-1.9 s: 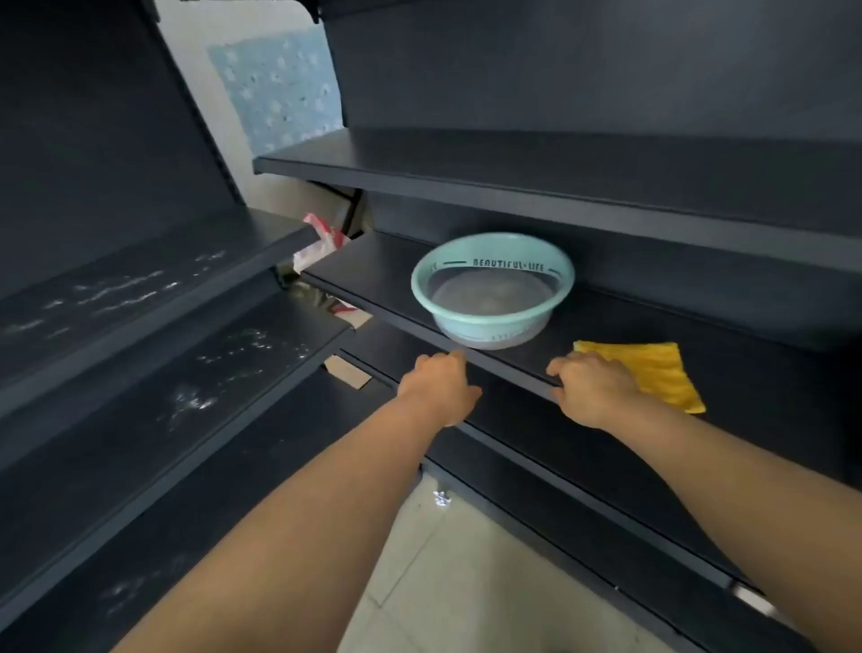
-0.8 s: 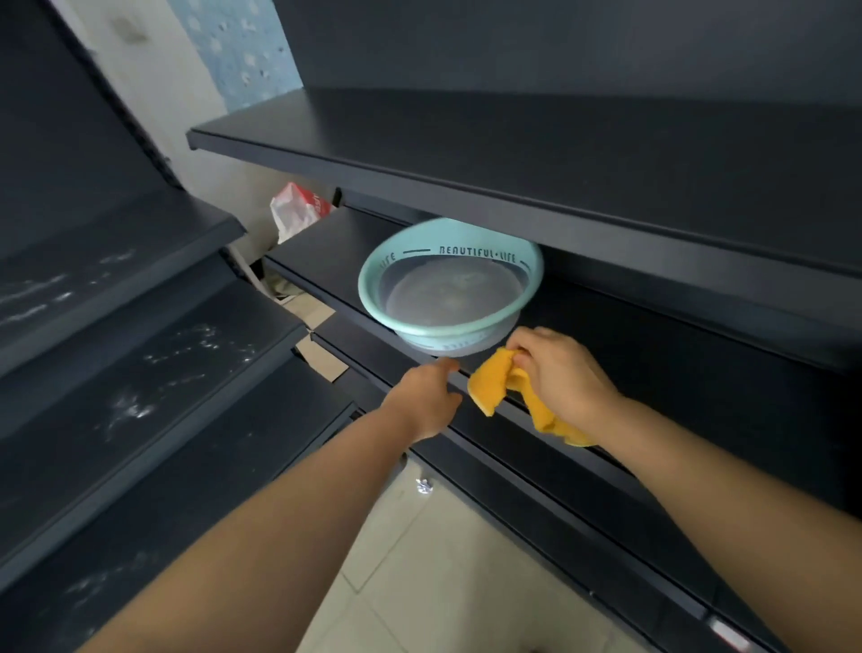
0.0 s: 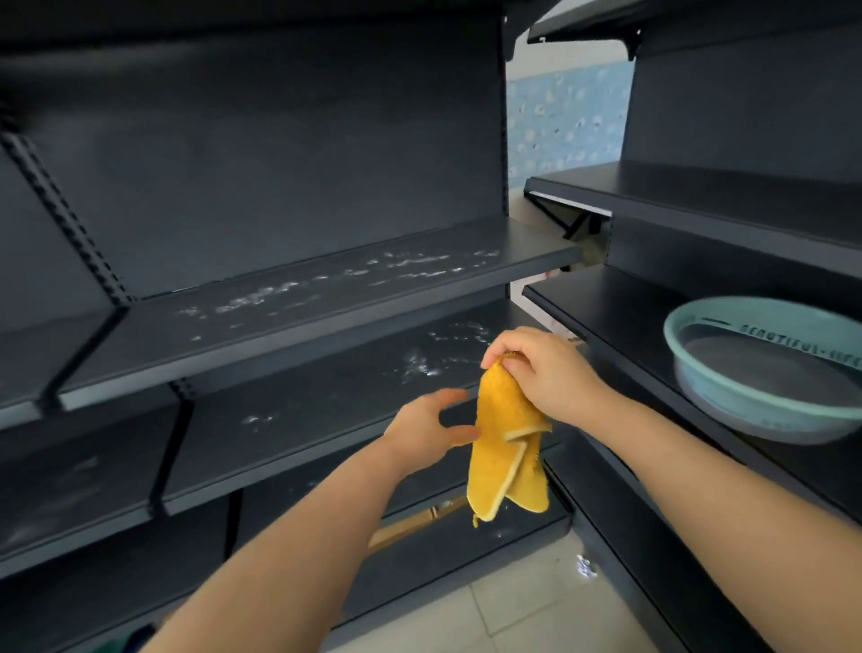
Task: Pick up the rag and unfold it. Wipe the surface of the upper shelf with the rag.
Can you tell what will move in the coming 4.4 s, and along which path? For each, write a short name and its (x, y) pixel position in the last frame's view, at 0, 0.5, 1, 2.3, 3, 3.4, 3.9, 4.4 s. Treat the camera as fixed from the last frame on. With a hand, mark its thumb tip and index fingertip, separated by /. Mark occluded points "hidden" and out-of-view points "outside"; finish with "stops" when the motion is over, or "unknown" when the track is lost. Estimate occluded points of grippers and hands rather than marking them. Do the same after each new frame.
yellow rag: (506, 442) (437, 337) (525, 212) (509, 236) (415, 250) (390, 259) (464, 250) (464, 261)
left hand: (480, 427)/(472, 397) (410, 295)/(418, 304) (496, 179)/(503, 186) (513, 227)/(507, 217) (412, 238)/(401, 234) (383, 251)/(365, 246) (465, 242)/(444, 236) (459, 251)/(443, 247)
right hand: (508, 357)/(484, 367) (499, 307)/(482, 315) (569, 197)/(553, 200) (538, 230)/(527, 229) (476, 244)/(463, 245) (487, 242)/(471, 244) (525, 242)/(513, 243) (497, 245)/(484, 246)

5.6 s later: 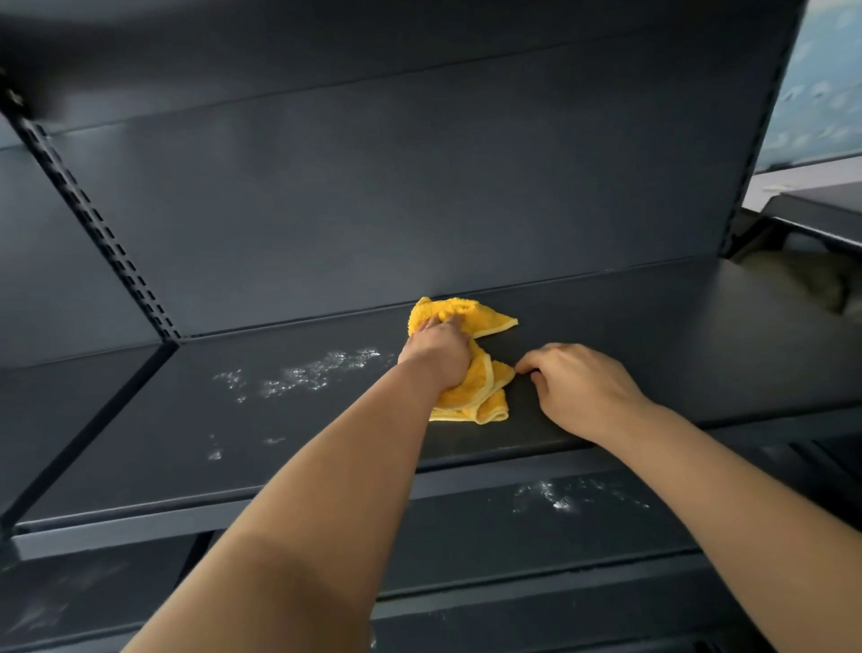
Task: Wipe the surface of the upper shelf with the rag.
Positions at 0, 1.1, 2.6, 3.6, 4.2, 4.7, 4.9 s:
yellow rag: (465, 361) (332, 393) (371, 453) (276, 445) (273, 395) (240, 380) (197, 399)
left hand: (461, 333)/(453, 312) (323, 365)/(316, 356) (366, 409)/(366, 389) (297, 411)/(295, 384) (288, 385)/(295, 361) (244, 368)/(245, 359) (200, 388)/(201, 384)
right hand: (536, 367)/(510, 358) (487, 370)/(462, 362) (460, 424)/(434, 410) (352, 424)/(334, 406) (349, 410)/(344, 388) (368, 419)/(353, 401) (371, 415)/(357, 403)

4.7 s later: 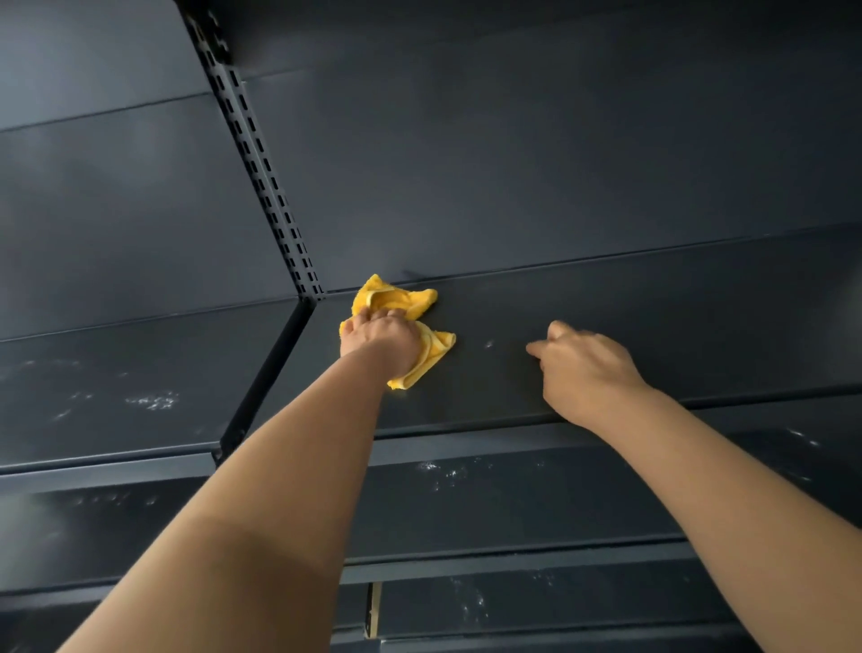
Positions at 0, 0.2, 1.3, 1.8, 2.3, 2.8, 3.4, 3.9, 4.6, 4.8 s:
yellow rag: (397, 331) (363, 346) (601, 344) (585, 338) (528, 315) (417, 296) (439, 341) (511, 361) (335, 385) (249, 396)
left hand: (408, 318)/(396, 312) (373, 334)/(361, 333) (638, 331)/(603, 320) (450, 348)/(442, 343) (343, 357)/(350, 346) (331, 345)/(337, 344) (333, 355)/(342, 353) (377, 396)/(375, 369) (192, 450)/(195, 408) (102, 467)/(114, 422)
right hand: (565, 366)/(534, 351) (566, 362)/(537, 353) (753, 356)/(706, 325) (541, 359)/(559, 320) (476, 319)/(495, 301) (383, 308)/(392, 290) (406, 351)/(404, 325) (476, 377)/(484, 373) (281, 408)/(308, 374) (195, 409)/(234, 411)

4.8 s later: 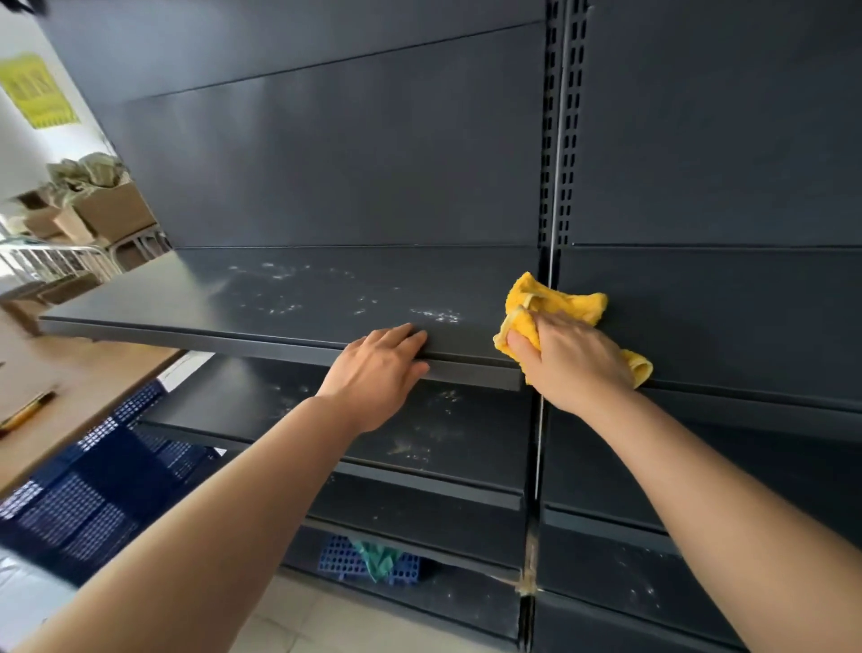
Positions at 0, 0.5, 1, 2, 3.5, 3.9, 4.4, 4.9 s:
yellow rag: (559, 326) (474, 327) (480, 299) (400, 283) (502, 272) (491, 252) (422, 255) (342, 278)
left hand: (425, 360)/(424, 325) (379, 353)/(390, 324) (391, 329)/(398, 307) (302, 302)/(298, 285) (402, 281)/(418, 275) (396, 277)/(404, 278) (314, 283)/(343, 263) (243, 294)/(270, 275)
right hand: (516, 327)/(529, 338) (430, 336)/(450, 308) (438, 302)/(461, 281) (357, 289)/(381, 270) (466, 271)/(500, 257) (457, 253)/(478, 238) (390, 261)/(405, 243) (309, 283)/(327, 264)

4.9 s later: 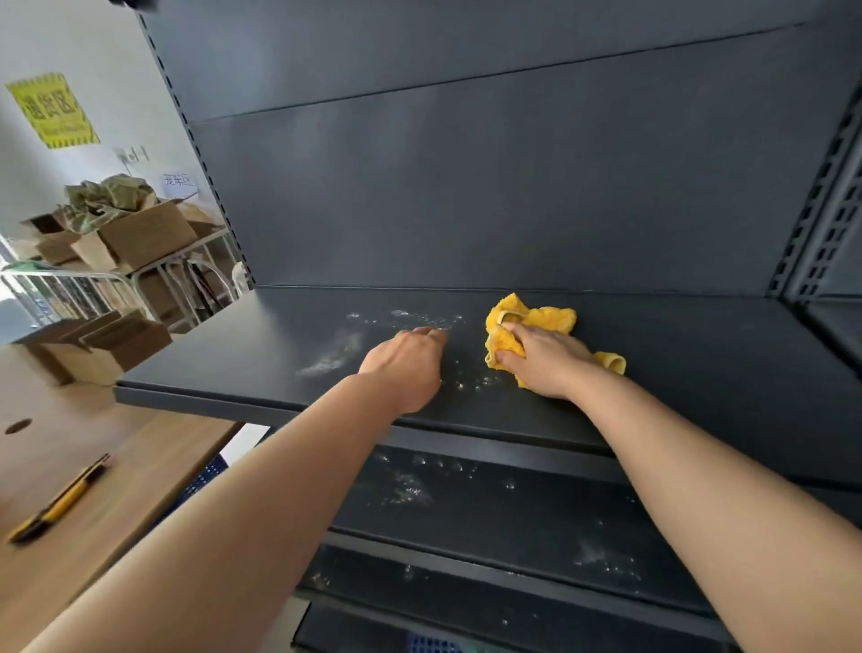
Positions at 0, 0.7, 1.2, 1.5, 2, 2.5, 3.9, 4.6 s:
yellow rag: (535, 338) (546, 419) (537, 394) (528, 370) (506, 351) (437, 332) (504, 363) (408, 370)
left hand: (419, 362)/(442, 333) (516, 353)/(513, 363) (548, 375)/(538, 360) (538, 362)/(532, 347) (530, 338)/(530, 322) (451, 320)/(455, 307) (544, 357)/(522, 334) (429, 364)/(426, 346)
right hand: (496, 346)/(503, 318) (605, 391)/(594, 352) (588, 373)/(583, 364) (593, 380)/(582, 358) (573, 370)/(550, 339) (528, 367)/(511, 341) (632, 383)/(609, 363) (468, 372)/(449, 354)

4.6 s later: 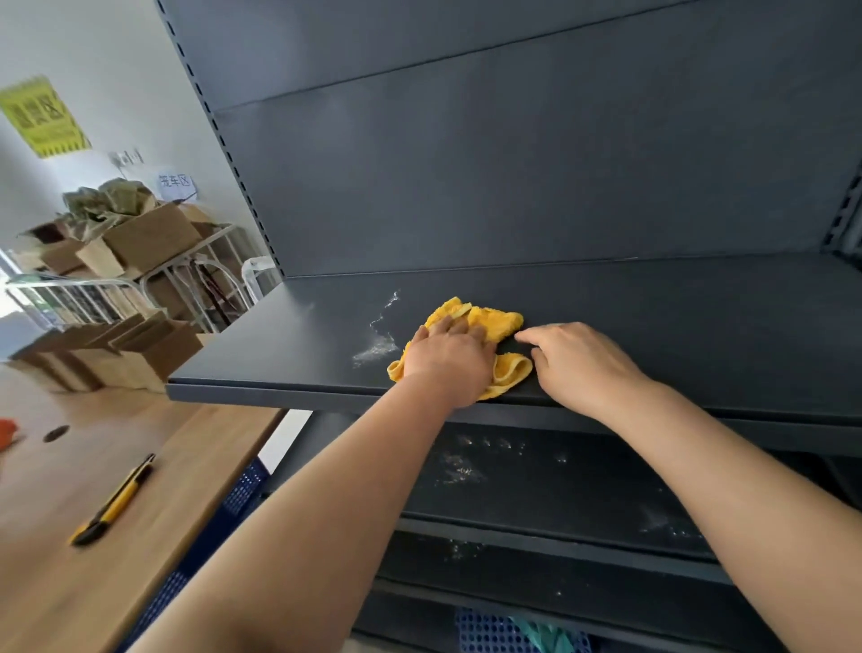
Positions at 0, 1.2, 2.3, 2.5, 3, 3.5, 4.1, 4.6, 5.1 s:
yellow rag: (465, 349) (377, 307) (292, 324) (289, 339) (328, 363) (377, 350) (276, 343) (258, 319) (285, 289)
left hand: (492, 339)/(480, 323) (387, 301)/(396, 291) (305, 314)/(310, 313) (304, 326)/(307, 338) (345, 390)/(343, 355) (322, 317)/(319, 299) (302, 342)/(299, 328) (287, 312)/(286, 302) (313, 287)/(313, 279)
right hand: (538, 343)/(512, 327) (420, 326)/(408, 311) (371, 325)/(381, 328) (378, 328)/(380, 332) (423, 347)/(401, 334) (448, 351)/(426, 340) (405, 350)/(383, 333) (335, 330)/(336, 336) (347, 318)/(343, 318)

